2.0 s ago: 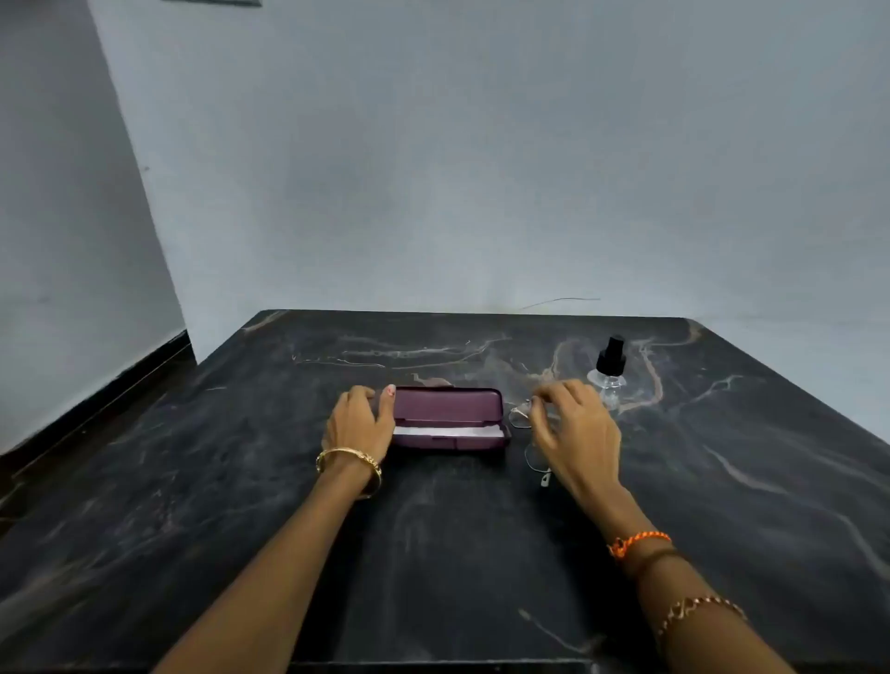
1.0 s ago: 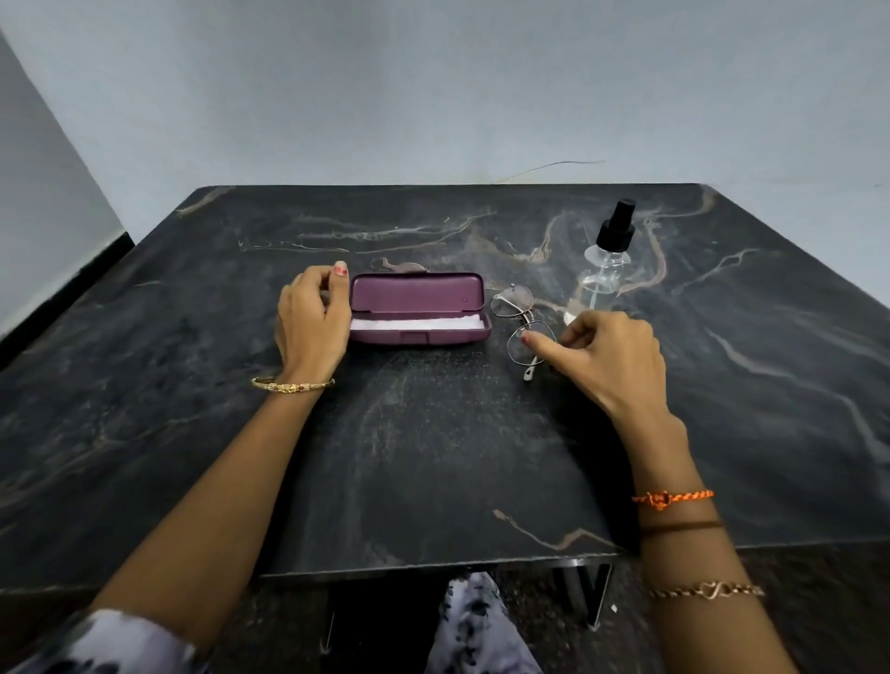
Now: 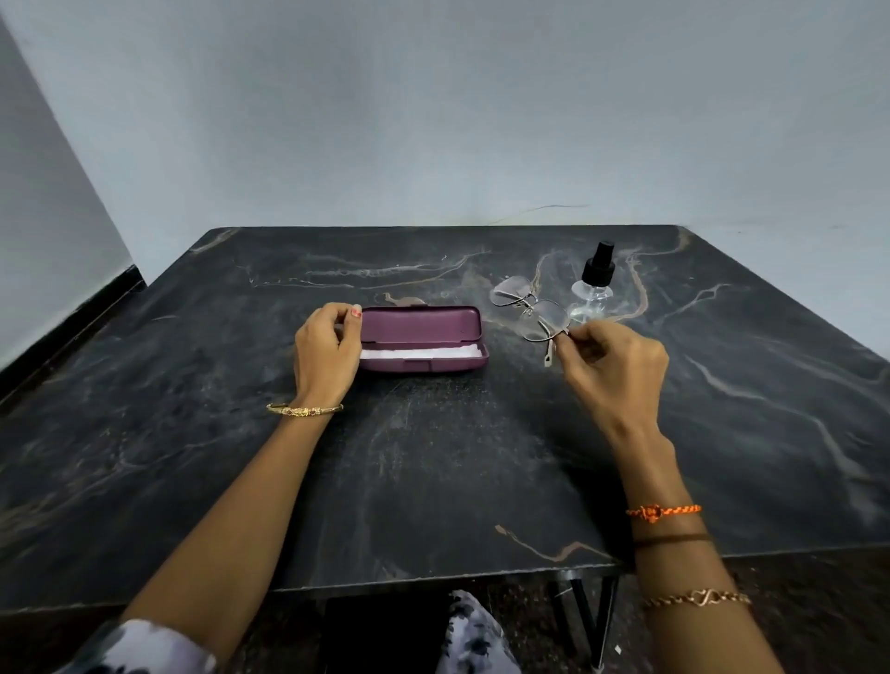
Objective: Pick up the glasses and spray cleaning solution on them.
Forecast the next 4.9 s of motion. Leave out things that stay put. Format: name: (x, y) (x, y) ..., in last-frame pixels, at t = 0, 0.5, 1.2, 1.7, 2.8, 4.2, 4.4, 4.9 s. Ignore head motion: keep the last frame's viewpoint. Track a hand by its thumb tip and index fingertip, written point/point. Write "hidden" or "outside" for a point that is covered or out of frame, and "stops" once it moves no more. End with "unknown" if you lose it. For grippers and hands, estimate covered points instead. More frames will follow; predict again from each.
metal-framed glasses: (530, 308) (453, 241) (453, 263) (460, 253) (496, 261) (515, 233) stops
left hand: (352, 308)/(356, 310) (370, 224)/(394, 219) (383, 242)/(406, 253) (385, 229)/(389, 236) (427, 250)/(437, 247) (456, 229)/(464, 231) stops
right hand: (565, 334)/(568, 345) (503, 262)/(505, 264) (512, 267)/(515, 261) (518, 264)/(526, 244) (561, 245)/(572, 227) (551, 292)/(584, 218) (551, 289)/(580, 217) (556, 289)/(583, 230)

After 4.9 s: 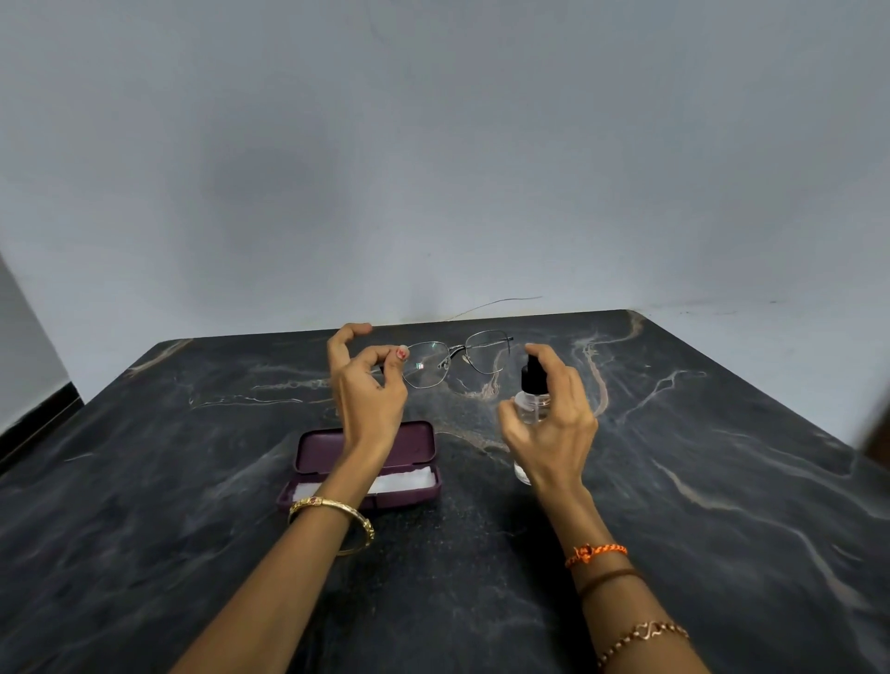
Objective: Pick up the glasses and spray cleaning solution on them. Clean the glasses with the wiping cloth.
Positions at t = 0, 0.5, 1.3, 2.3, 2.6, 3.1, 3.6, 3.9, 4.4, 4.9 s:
metal-framed glasses: (458, 356) (458, 354) (468, 361) (459, 353) (454, 352) (451, 348) (288, 347) (267, 376) (286, 390) (294, 394)
clear spray bottle with black cap: (531, 413) (534, 408) (506, 415) (547, 409) (540, 411) (538, 419) stops
left hand: (399, 346)/(404, 352) (403, 344)/(406, 354) (413, 351)/(414, 360) (401, 341)/(408, 351) (395, 341)/(402, 349) (387, 338)/(398, 348) (205, 363)/(227, 362) (181, 395)/(202, 389) (200, 399)/(219, 398) (210, 400)/(227, 398)
right hand: (507, 403)/(526, 345) (507, 403)/(533, 334) (490, 408)/(493, 345) (523, 399)/(569, 345) (513, 402)/(563, 348) (494, 390)/(563, 346) (410, 414)/(410, 398) (377, 449)/(404, 447) (397, 479)/(422, 465) (398, 460)/(401, 470)

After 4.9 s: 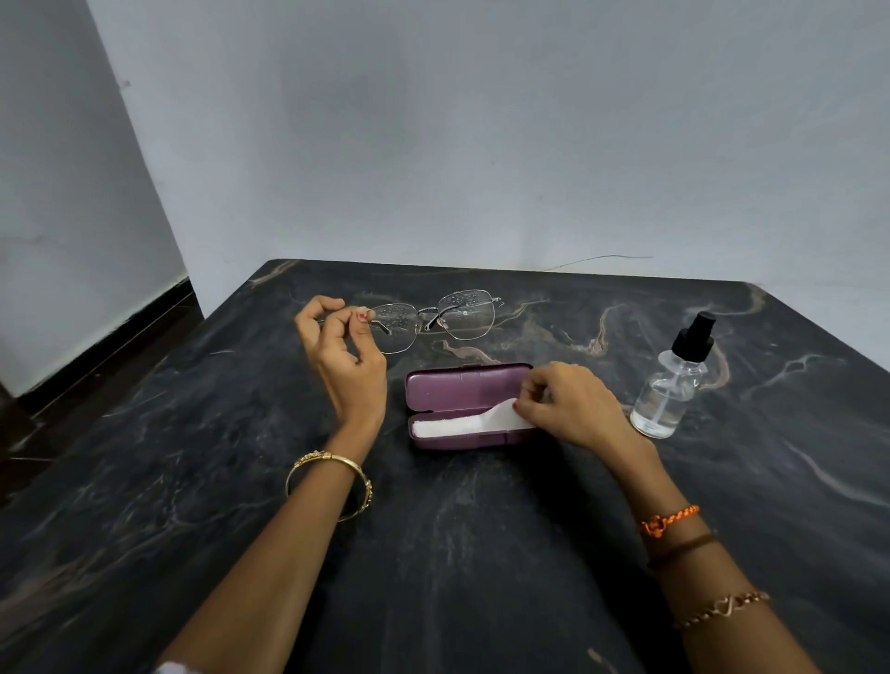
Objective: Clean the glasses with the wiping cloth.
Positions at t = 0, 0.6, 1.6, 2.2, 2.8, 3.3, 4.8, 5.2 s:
metal-framed glasses: (428, 320) (446, 317) (482, 332) (494, 341) (501, 344) (512, 345) (520, 336) (517, 329)
white wiping cloth: (476, 422) (531, 350) (514, 343) (517, 342) (525, 339) (544, 330) (540, 329) (539, 317)
left hand: (355, 314)/(368, 315) (374, 317)/(385, 318) (412, 327)/(420, 326) (422, 331)/(428, 330) (432, 328)/(439, 330) (442, 331)/(444, 333) (461, 340)/(469, 334) (457, 335)/(463, 330)
right hand: (518, 399)/(522, 408) (547, 336)/(537, 333) (526, 337)/(531, 325) (533, 332)/(528, 321) (542, 327)/(536, 319) (560, 313)/(551, 312) (583, 293)/(550, 299) (556, 317)/(551, 296)

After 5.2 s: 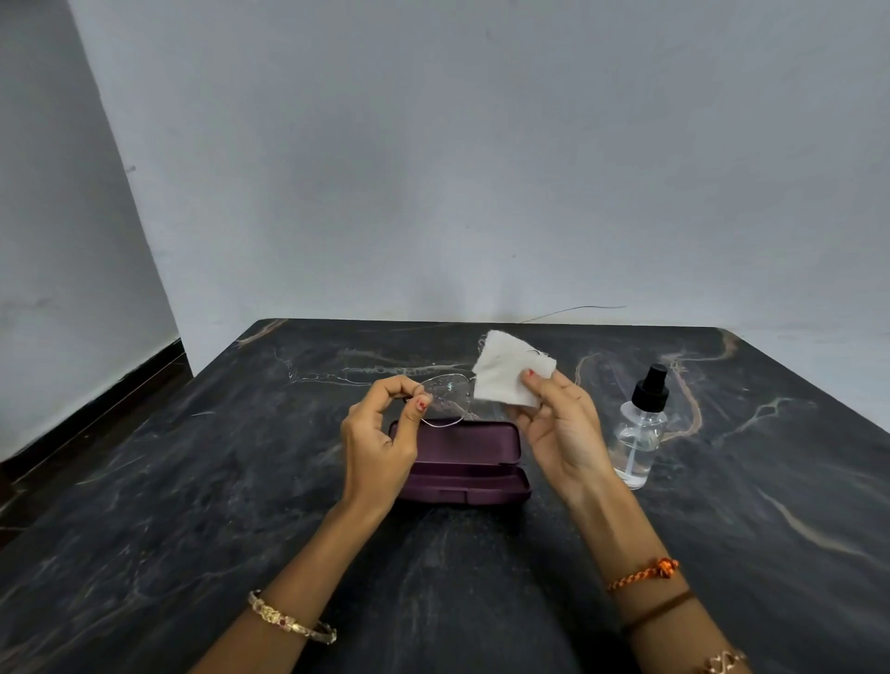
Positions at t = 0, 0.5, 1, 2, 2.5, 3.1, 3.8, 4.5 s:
white wiping cloth: (510, 370) (519, 374) (525, 369) (523, 373) (520, 381) (522, 378) (536, 378) (515, 386)
right hand: (516, 372)/(510, 354) (526, 373)/(517, 359) (524, 369)/(526, 358) (524, 375)/(525, 354) (526, 384)/(519, 366) (519, 377)/(522, 359) (530, 367)/(527, 357) (512, 378)/(503, 373)

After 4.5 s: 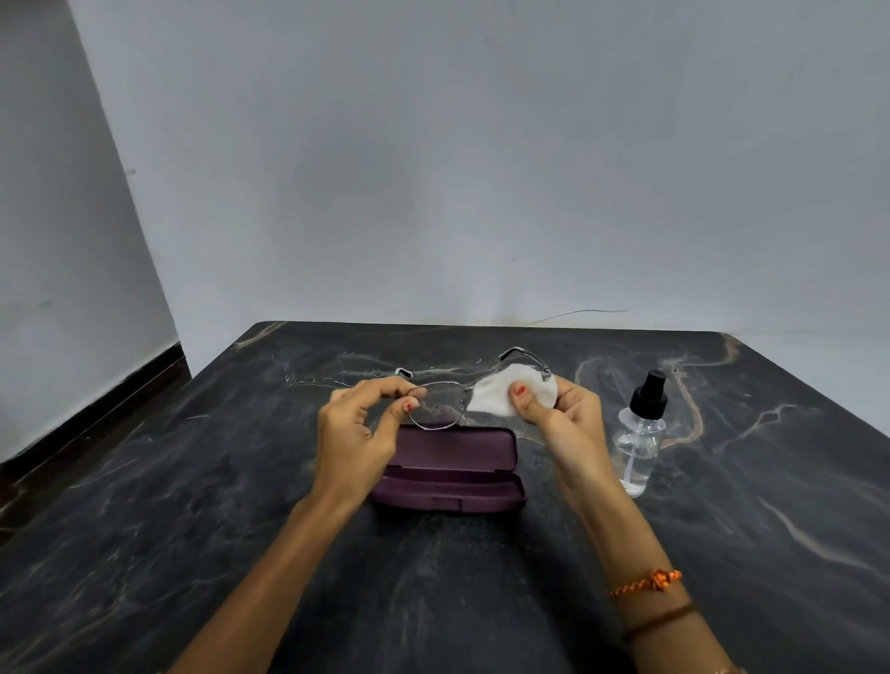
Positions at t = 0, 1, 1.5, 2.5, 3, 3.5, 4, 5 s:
metal-framed glasses: (473, 396) (460, 358) (463, 368) (495, 400) (512, 410) (506, 403) (515, 399) (520, 397)
white wiping cloth: (510, 392) (484, 405) (482, 410) (461, 419) (474, 423) (488, 415) stops
left hand: (413, 397)/(419, 385) (412, 388)/(409, 387) (415, 394)/(417, 393) (425, 401)/(427, 384) (437, 412)/(436, 385) (445, 415)/(444, 393) (446, 417)/(441, 393) (436, 408)/(437, 382)
right hand: (507, 383)/(499, 379) (496, 398)/(474, 385) (483, 402)/(488, 382) (446, 423)/(440, 395) (453, 429)/(451, 396) (477, 407)/(481, 386) (463, 429)/(461, 398) (466, 421)/(471, 399)

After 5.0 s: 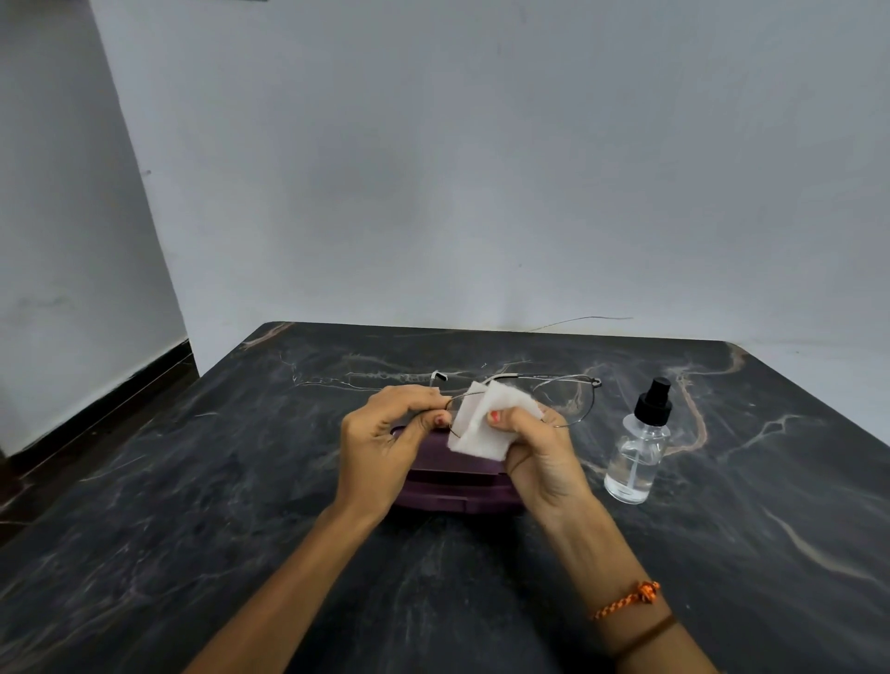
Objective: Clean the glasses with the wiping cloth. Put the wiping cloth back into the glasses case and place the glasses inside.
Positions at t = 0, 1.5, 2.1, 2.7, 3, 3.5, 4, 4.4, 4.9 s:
metal-framed glasses: (526, 400) (524, 405) (525, 402) (512, 398) (514, 404) (515, 399) (489, 395) (442, 358) (450, 386)
white wiping cloth: (491, 420) (482, 420) (500, 412) (491, 418) (497, 411) (484, 423) (471, 432) (510, 416) (559, 461)
left hand: (443, 410)/(444, 384) (447, 419)/(456, 406) (451, 417)/(460, 408) (424, 404)/(437, 392) (436, 406)/(446, 398) (446, 405)/(450, 390) (412, 386)/(423, 380) (372, 369)/(377, 361) (380, 384)/(389, 376)
right hand: (472, 423)/(478, 402) (462, 424)/(462, 403) (489, 404)/(475, 393) (477, 414)/(472, 394) (492, 397)/(481, 384) (462, 419)/(464, 401) (459, 433)/(454, 425) (497, 404)/(499, 408) (558, 454)/(557, 459)

